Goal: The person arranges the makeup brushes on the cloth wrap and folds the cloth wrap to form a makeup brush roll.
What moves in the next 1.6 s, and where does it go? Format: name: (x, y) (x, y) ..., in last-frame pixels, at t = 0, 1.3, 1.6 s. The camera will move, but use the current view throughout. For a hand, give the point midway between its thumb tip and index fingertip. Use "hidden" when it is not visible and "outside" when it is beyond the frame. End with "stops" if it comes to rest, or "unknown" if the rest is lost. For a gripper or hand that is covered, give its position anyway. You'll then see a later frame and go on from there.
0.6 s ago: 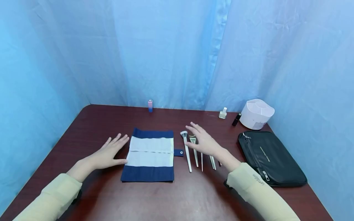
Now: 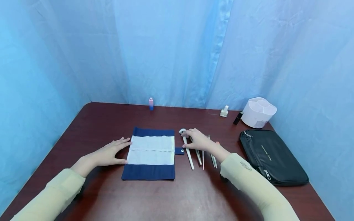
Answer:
large white powder brush: (188, 150) (183, 131) (174, 124)
right hand: (185, 141) (180, 124) (172, 115)

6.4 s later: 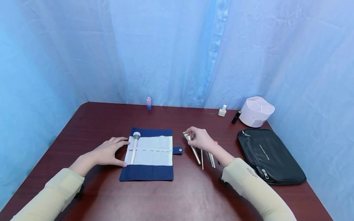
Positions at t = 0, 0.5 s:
wide flat angled brush: (193, 148) (186, 136)
right hand: (190, 136) (183, 124)

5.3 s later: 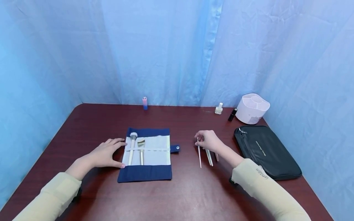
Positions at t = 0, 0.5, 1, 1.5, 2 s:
thin white tapered brush: (199, 152) (198, 150) (199, 149) (188, 142) (169, 129)
right hand: (198, 140) (195, 142) (194, 141) (186, 131) (172, 117)

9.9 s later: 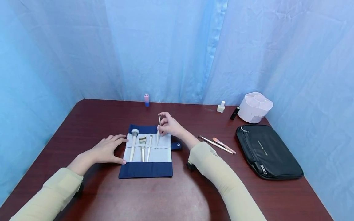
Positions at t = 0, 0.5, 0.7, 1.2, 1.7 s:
slim dark-tipped eye brush: (158, 131) (157, 143) (157, 147) (156, 151) (157, 152)
right hand: (161, 121) (160, 131) (160, 135) (160, 139) (167, 132)

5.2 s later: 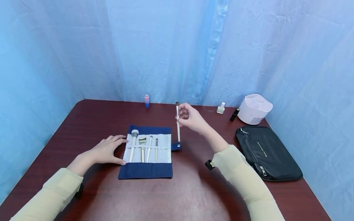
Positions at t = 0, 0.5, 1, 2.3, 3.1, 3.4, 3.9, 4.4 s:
white brown-tipped eyeshadow brush: (178, 122) (165, 123) (164, 127) (162, 144) (161, 151) stops
right hand: (180, 115) (169, 114) (167, 116) (165, 133) (164, 141) (167, 136) (187, 130) (211, 135)

